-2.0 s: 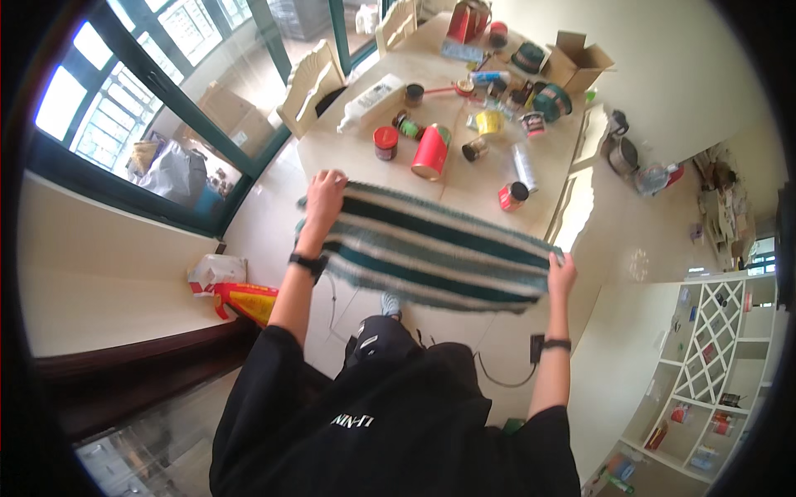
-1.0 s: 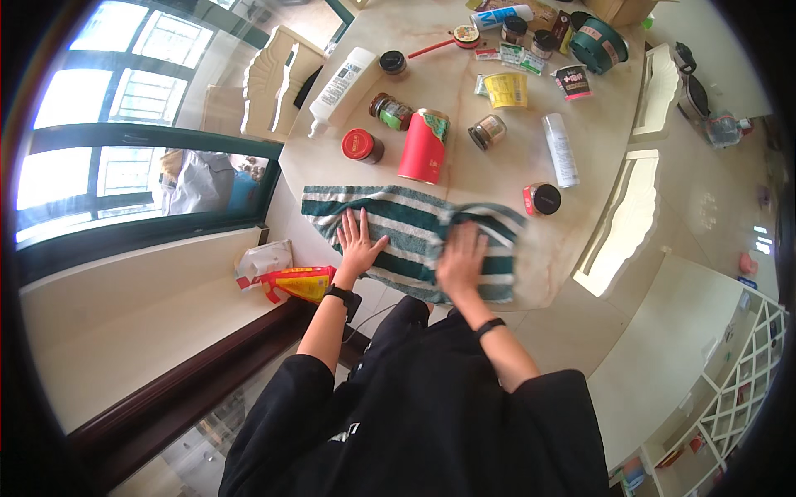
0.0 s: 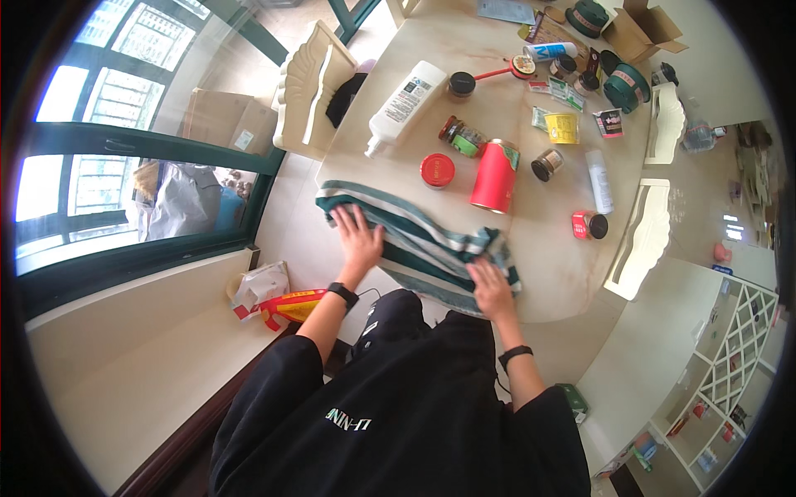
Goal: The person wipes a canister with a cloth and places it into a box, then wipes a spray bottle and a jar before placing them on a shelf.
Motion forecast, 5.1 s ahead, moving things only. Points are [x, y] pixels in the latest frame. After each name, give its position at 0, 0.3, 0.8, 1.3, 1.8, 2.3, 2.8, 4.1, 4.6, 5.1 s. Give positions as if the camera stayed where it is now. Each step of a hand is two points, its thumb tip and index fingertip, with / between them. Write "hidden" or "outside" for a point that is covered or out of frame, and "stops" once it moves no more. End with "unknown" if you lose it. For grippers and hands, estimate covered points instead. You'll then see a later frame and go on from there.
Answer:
green and white striped cloth: [419, 246] [448, 256] [426, 249] [424, 247] [424, 249] [459, 228] [501, 247] [523, 267] [546, 265] [515, 234]
tall red canister: [495, 175] [495, 175] [495, 175] [499, 179] [491, 230] [413, 263] [463, 321] [493, 227] [507, 242] [482, 211]
left hand: [380, 227]/[356, 204] [432, 290]/[441, 260] [395, 255]/[402, 224] [388, 225]/[398, 202] [404, 255]/[411, 220] [404, 296]/[441, 236] [440, 334]/[500, 306] [482, 273]/[512, 188] [510, 279]/[517, 205] [492, 242]/[498, 195]
right hand: [480, 284]/[472, 264] [481, 286]/[486, 261] [490, 248]/[485, 243] [484, 187]/[522, 174] [475, 252]/[506, 223] [459, 281]/[487, 225] [519, 271]/[495, 255] [536, 238]/[538, 217] [559, 228]/[537, 221] [538, 208]/[524, 202]

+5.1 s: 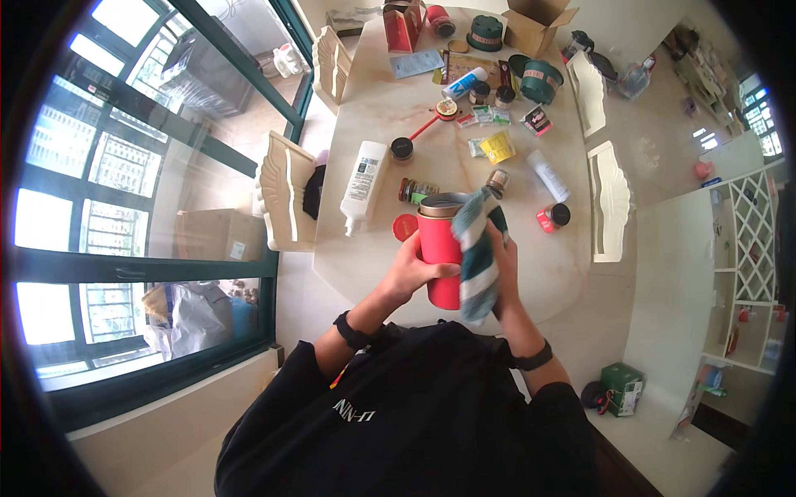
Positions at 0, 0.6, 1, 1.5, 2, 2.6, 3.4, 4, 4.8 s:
green and white striped cloth: [478, 255] [460, 259] [502, 261] [509, 254] [476, 264] [481, 283] [495, 267] [489, 305] [502, 268]
tall red canister: [442, 248] [432, 242] [466, 253] [465, 255] [436, 249] [445, 260] [465, 240] [471, 263] [466, 246]
left hand: [457, 269]/[451, 230] [445, 257]/[433, 228] [462, 250]/[462, 239] [470, 267]/[457, 234] [451, 265]/[431, 225] [450, 290]/[431, 229] [470, 279]/[450, 208] [467, 289]/[470, 226] [467, 281]/[466, 217]
right hand: [486, 226]/[475, 226] [471, 239]/[479, 229] [495, 239]/[485, 237] [498, 236]/[491, 238] [460, 249]/[473, 235] [466, 252]/[464, 231] [494, 239]/[491, 226] [488, 250]/[473, 239] [493, 230]/[488, 218]

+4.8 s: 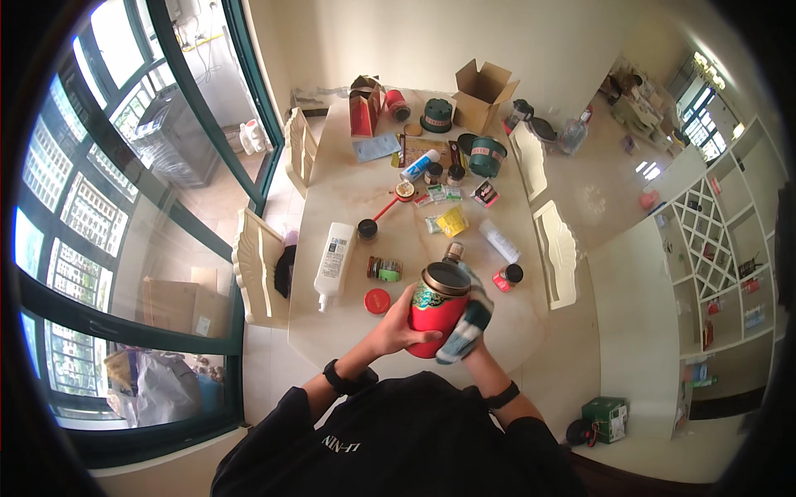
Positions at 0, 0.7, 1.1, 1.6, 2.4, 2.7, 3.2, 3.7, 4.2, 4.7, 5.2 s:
green and white striped cloth: [470, 323] [477, 353] [459, 371] [415, 329] [481, 340] [466, 354] [464, 365] [461, 372] [469, 367] [473, 363] [464, 370]
tall red canister: [437, 308] [451, 319] [461, 313] [472, 330] [451, 288] [468, 297] [464, 307] [458, 320] [449, 312] stops
left hand: [441, 338]/[433, 284] [458, 361]/[437, 294] [467, 353]/[440, 281] [468, 367]/[454, 299] [459, 327]/[448, 268] [466, 335]/[454, 262] [459, 344]/[456, 282] [452, 360]/[460, 305] [445, 353]/[452, 302] unknown
right hand: [458, 292]/[452, 283] [442, 342]/[444, 330] [437, 359]/[437, 346] [450, 363]/[449, 351] [490, 352]/[486, 342] [456, 349]/[453, 336] [452, 357]/[452, 342] [459, 366]/[461, 350] [470, 365]/[474, 349] [468, 364]/[469, 347] [469, 372]/[467, 354]

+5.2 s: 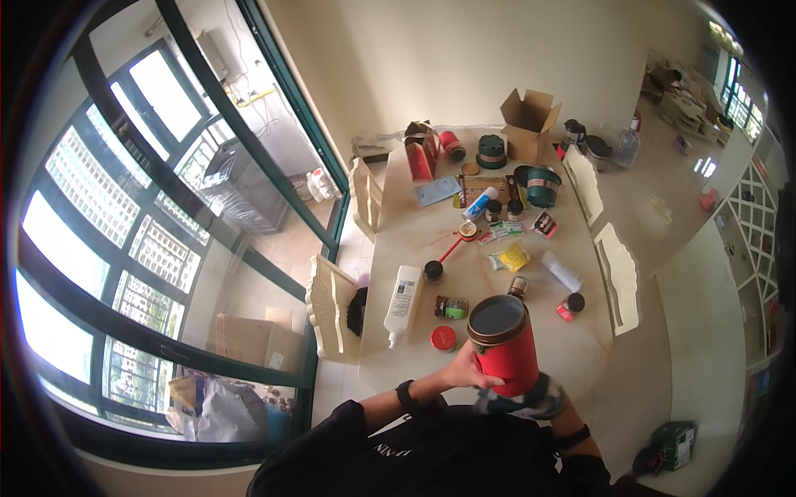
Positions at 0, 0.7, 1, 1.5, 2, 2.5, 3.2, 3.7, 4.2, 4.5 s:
green and white striped cloth: [527, 401] [562, 383] [544, 395] [570, 380] [593, 366] [574, 371] [535, 386] [535, 381] [544, 385] [522, 404]
tall red canister: [502, 344] [498, 346] [509, 344] [509, 336] [520, 361] [507, 351] [488, 351] [493, 346] [499, 341] [502, 337]
left hand: [499, 384]/[502, 327] [502, 389]/[510, 332] [511, 387]/[509, 325] [511, 380]/[513, 319] [516, 401]/[534, 330] [513, 395]/[522, 327] [490, 396]/[504, 337] unknown
right hand: [531, 403]/[531, 386] [566, 420]/[562, 404] [547, 423]/[539, 408] [563, 409]/[552, 393] [580, 401]/[567, 385] [549, 407]/[545, 384] [517, 384]/[527, 360] [516, 387]/[519, 361] [515, 380]/[516, 363] [497, 385]/[497, 369]

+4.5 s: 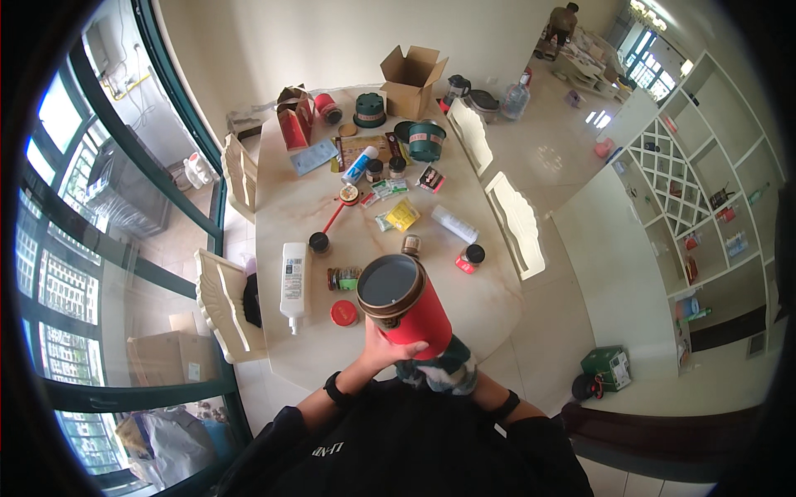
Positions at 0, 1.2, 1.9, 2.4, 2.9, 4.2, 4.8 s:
green and white striped cloth: [445, 370] hidden [429, 379] [453, 346] [425, 301] [392, 310] [383, 364]
tall red canister: [405, 306] [389, 319] [422, 320] [397, 309] [400, 290] hidden [384, 305]
left hand: [424, 348]/[401, 294] [409, 363]/[402, 301] [422, 368]/[409, 293] [411, 357]/[397, 290] [423, 331]/[404, 288] [387, 327]/[390, 300] [409, 336]/[378, 284]

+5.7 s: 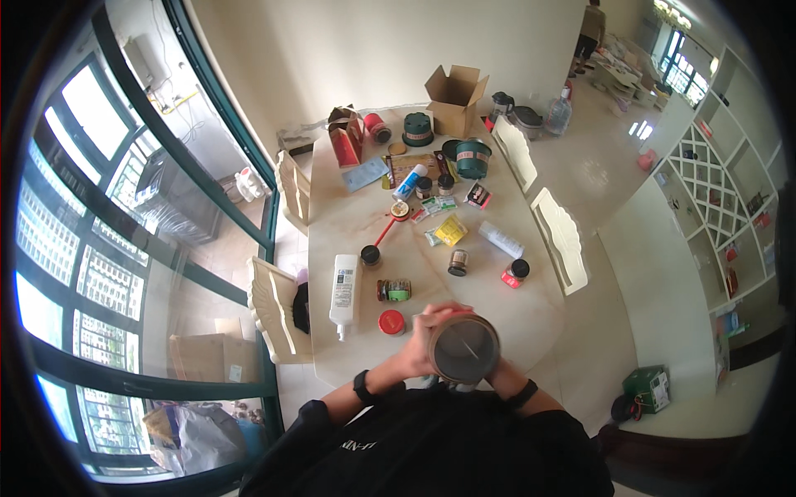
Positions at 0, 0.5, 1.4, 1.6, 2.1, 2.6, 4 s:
green and white striped cloth: [458, 386] [482, 352] [427, 356] [491, 397] [478, 426] [420, 403] [491, 370]
tall red canister: [464, 349] [434, 334] [505, 371] [453, 368] [454, 397] [461, 419] [468, 405]
left hand: [465, 370]/[450, 308] [461, 376]/[442, 312] [485, 404]/[487, 333] [460, 416]/[462, 340] [456, 435]/[429, 363] [459, 454]/[437, 386] [476, 410]/[469, 362]
right hand: [470, 311]/[452, 304] [459, 315]/[444, 302] [459, 376]/[450, 351] [449, 379]/[440, 350] [483, 393]/[477, 378] [463, 424]/[465, 396] [492, 364]/[495, 349]

